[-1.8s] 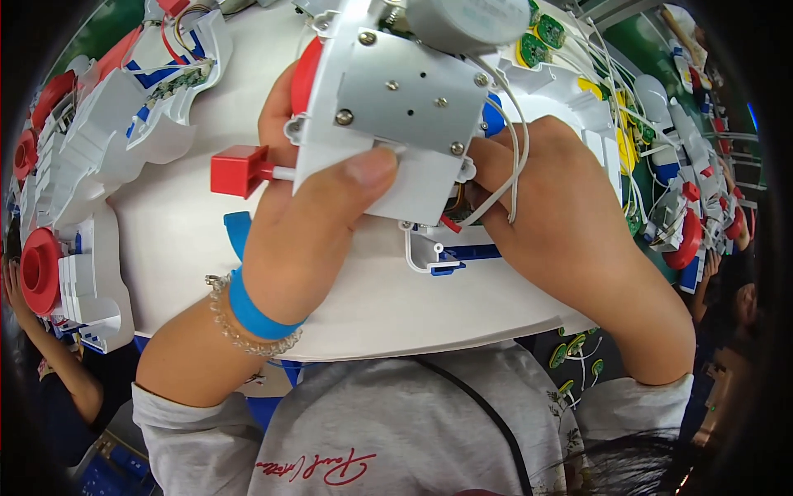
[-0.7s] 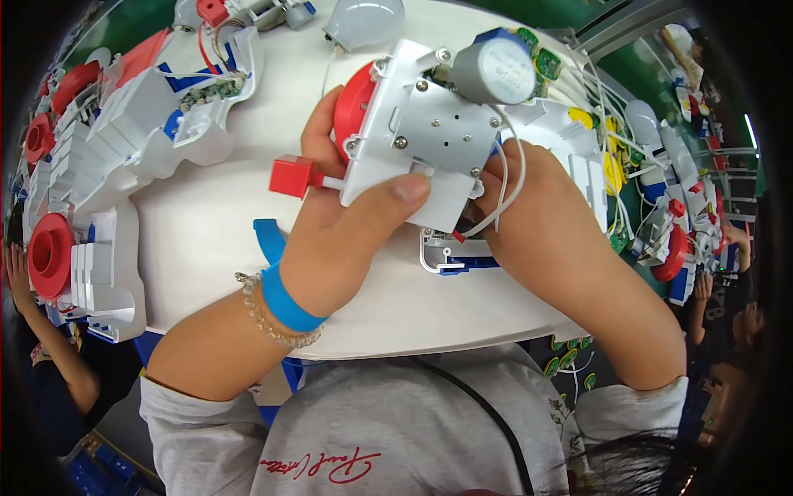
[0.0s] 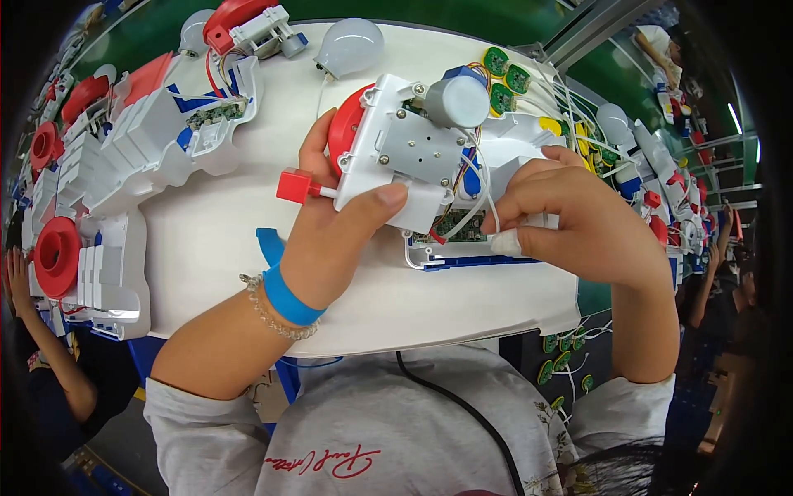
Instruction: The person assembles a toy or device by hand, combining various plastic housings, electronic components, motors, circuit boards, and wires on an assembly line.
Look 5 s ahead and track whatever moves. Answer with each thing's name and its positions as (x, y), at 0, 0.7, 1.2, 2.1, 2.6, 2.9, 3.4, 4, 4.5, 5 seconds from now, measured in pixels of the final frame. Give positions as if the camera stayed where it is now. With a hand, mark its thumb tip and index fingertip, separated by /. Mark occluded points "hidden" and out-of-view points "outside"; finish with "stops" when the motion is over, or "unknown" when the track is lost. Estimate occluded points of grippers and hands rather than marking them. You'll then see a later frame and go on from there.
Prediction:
white motor gearbox with red wheel: (399, 151) (405, 155) (404, 154) (406, 156) (393, 152) (399, 157) (378, 156) (348, 162) (363, 161) (357, 158)
yellow-green oval circuit board with wire: hidden hidden hidden hidden hidden hidden hidden (572, 241) (601, 195) (585, 192)
left hand: (397, 184)/(347, 115) (402, 189)/(349, 119) (402, 185)/(358, 117) (411, 191)/(355, 102) (394, 187)/(353, 125) (407, 197)/(345, 108) (378, 201)/(331, 112) (342, 200)/(300, 117) (360, 201)/(308, 111) (375, 205)/(314, 108)
right hand: (519, 233)/(500, 226) (486, 208)/(482, 201) (488, 217)/(482, 203) (483, 210)/(471, 202) (467, 203)/(460, 187) (473, 203)/(445, 163) (442, 191)/(444, 165) (592, 110)/(573, 108) (496, 228)/(485, 226) (484, 216)/(476, 210)

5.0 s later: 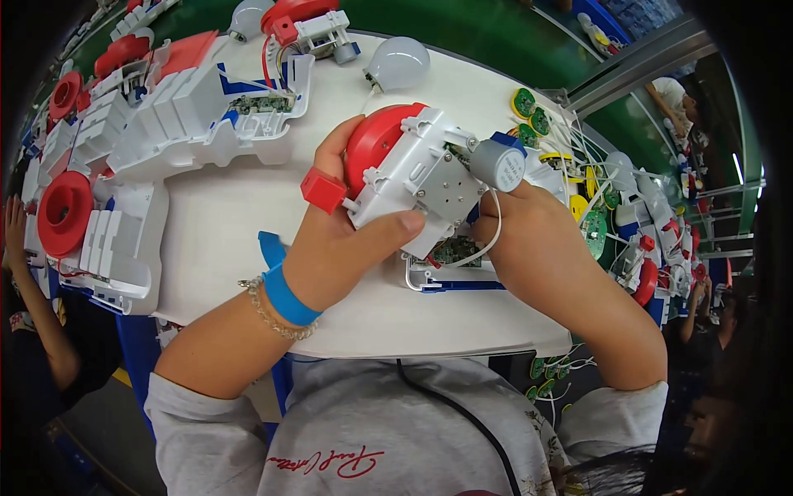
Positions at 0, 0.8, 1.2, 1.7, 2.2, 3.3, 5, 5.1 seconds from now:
white motor gearbox with red wheel: (409, 174) (416, 179) (426, 181) (459, 123) outside (593, 26) stops
white and blue plastic housing: (477, 242) (477, 242) (477, 242) (501, 203) outside (501, 38) stops
white light bulb on a wire: (399, 63) (399, 63) (399, 63) (399, 63) (405, 51) outside stops
white motor gearbox with red wheel: (310, 27) (310, 27) (310, 27) (310, 27) (310, 27) (310, 27) (368, 113) (367, 116)
white and blue plastic housing: (211, 118) (211, 118) (211, 118) (211, 118) (211, 118) (208, 114) (524, 163) (526, 163)
white light bulb on a wire: (249, 17) (249, 17) (249, 17) (249, 17) (249, 17) (249, 17) (278, 91) (276, 106)
white and blue plastic housing: (146, 15) (146, 15) (146, 15) (146, 15) (146, 15) (146, 15) (271, 12) (264, 25)
yellow-green oval circuit board with wire: (593, 231) (550, 161) (565, 159) hidden hidden hidden hidden hidden
left hand: (423, 219)/(368, 118) (427, 225)/(376, 117) (433, 227)/(382, 118) (386, 100)/(379, 41) (455, 247)/(474, 196) (448, 320)/(456, 304) (267, 38)/(254, 35) (266, 59)/(248, 58)
right hand: (501, 242)/(494, 236) (474, 243)/(466, 228) (521, 310)/(531, 270) (556, 276)/(573, 254) outside (280, 176)/(245, 147) (484, 262)/(481, 211) (486, 259)/(484, 209)

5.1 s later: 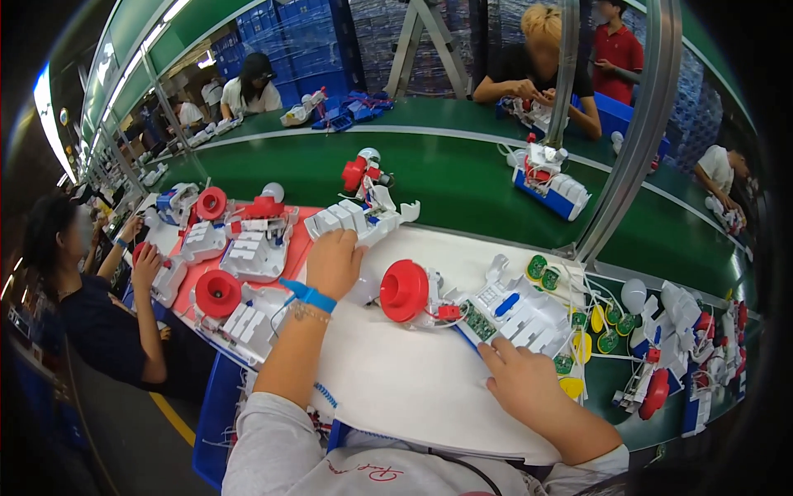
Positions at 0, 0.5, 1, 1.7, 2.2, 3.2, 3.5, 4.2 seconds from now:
white motor gearbox with red wheel: (413, 294) (427, 325) (414, 343) (407, 422) (401, 419) (436, 322) (416, 308) (409, 305)
white and blue plastic housing: (520, 316) (529, 323) (526, 327) (492, 348) (474, 337) (476, 319) stops
white light bulb on a wire: (362, 286) (358, 338) (359, 346) (413, 448) stops
white and blue plastic housing: (359, 221) (350, 295) (332, 258) (348, 281) stops
white motor gearbox with red wheel: (361, 175) (341, 235) (317, 223) (337, 220) stops
white light bulb on a wire: (369, 157) (364, 202) stops
left hand: (361, 246)/(350, 244) (336, 331)/(322, 325) (296, 300)/(289, 278) (354, 441)/(369, 376) (387, 455)/(399, 386) (432, 373)/(439, 288) (427, 359)/(406, 279) (399, 312)/(378, 285)
right hand: (491, 386)/(487, 351) (518, 380)/(518, 367) (497, 374)/(500, 370) (512, 405)/(505, 394) (503, 395)/(495, 382) (460, 331)/(458, 305) (494, 358)/(483, 340) (459, 347)/(457, 350)

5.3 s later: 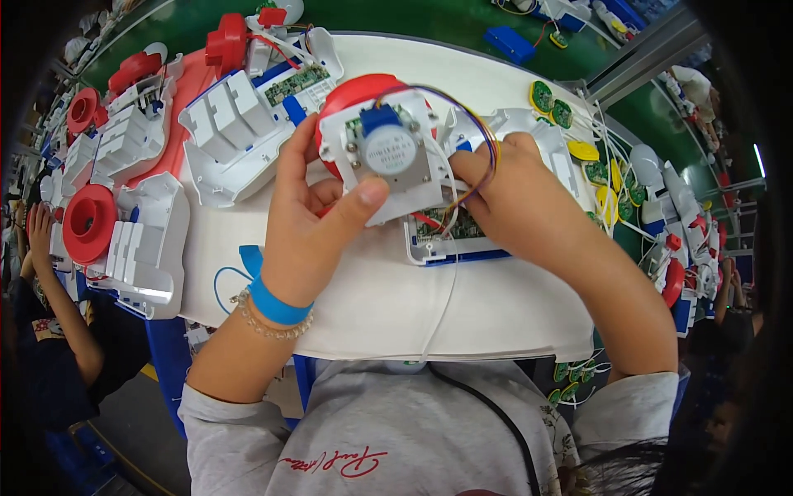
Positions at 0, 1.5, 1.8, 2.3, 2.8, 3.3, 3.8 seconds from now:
white motor gearbox with red wheel: (382, 151) (365, 180) (371, 184) (371, 183) (373, 181) (362, 179) (352, 177)
left hand: (380, 182)/(318, 119) (383, 242)/(306, 146) (386, 253)/(313, 149) stops
right hand: (472, 196)/(465, 186) (476, 221)/(451, 198) (486, 235)/(456, 208) (481, 233)/(462, 212) (482, 240)/(457, 213) (476, 224)/(456, 205) (508, 211)/(492, 181)

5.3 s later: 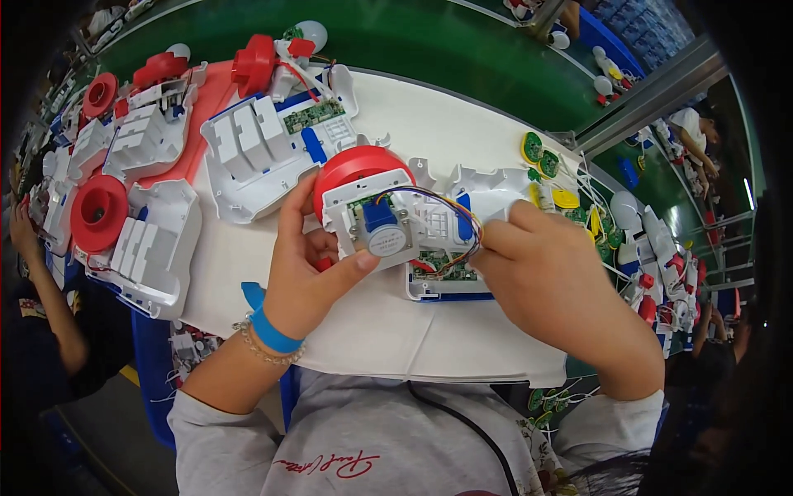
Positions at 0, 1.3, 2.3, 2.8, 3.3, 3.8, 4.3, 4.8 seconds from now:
white motor gearbox with red wheel: (368, 211) (353, 206) (371, 221) (381, 233) (383, 246) (377, 245) (392, 241) (417, 233)
yellow-green oval circuit board with wire: (538, 196) (523, 197) (514, 195) (510, 194) (511, 199) (495, 192) (503, 189) hidden
left hand: (372, 254)/(316, 173) (380, 255)/(324, 171) (383, 259)/(323, 166) (395, 281)/(333, 171) (399, 293)/(343, 180) (395, 293)/(343, 176) (401, 298)/(341, 176) (400, 303)/(348, 183)
right hand: (499, 278)/(496, 268) (488, 269)/(491, 264) (482, 224)/(473, 203) (478, 264)/(466, 260) (474, 269)/(472, 261) (468, 258)/(465, 252) (473, 260)/(453, 240) (494, 255)/(484, 222)

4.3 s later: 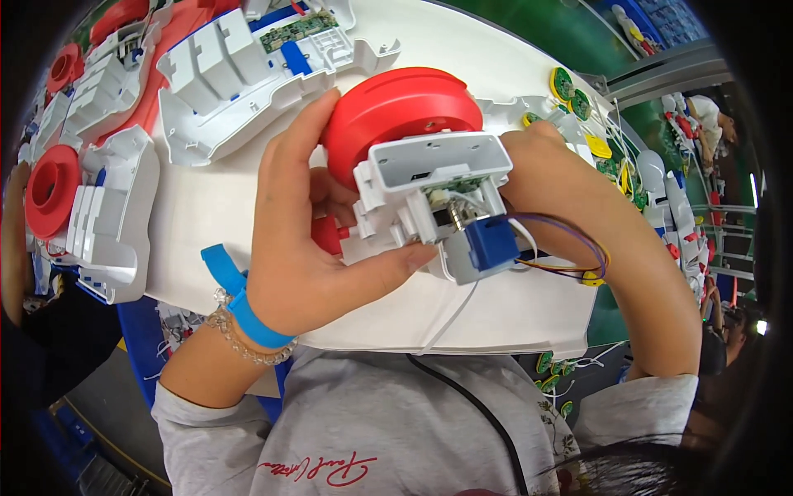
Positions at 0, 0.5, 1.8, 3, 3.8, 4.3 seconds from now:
white motor gearbox with red wheel: (419, 171) (485, 153) (359, 247) outside hidden hidden
white and blue plastic housing: (514, 124) (514, 124) (505, 279) outside outside outside
white and blue plastic housing: (254, 77) (254, 77) (254, 77) (271, 64) (458, 124) (518, 107)
white motor gearbox with red wheel: outside outside outside outside (283, 34) (304, 97)
white light bulb on a wire: outside outside outside outside outside (242, 28)
yellow-green oval circuit board with wire: (533, 122) hidden (474, 193) hidden hidden hidden
left hand: (413, 256)/(325, 93) (411, 261)/(336, 103) (122, 12)/outside (308, 140)/(296, 104) (235, 37)/(201, 9) (323, 129)/(267, 45)
right hand: (495, 205)/(471, 179) (523, 200)/(514, 158) (592, 318)/(588, 288) outside (530, 203)/(525, 150) (504, 228)/(505, 218)

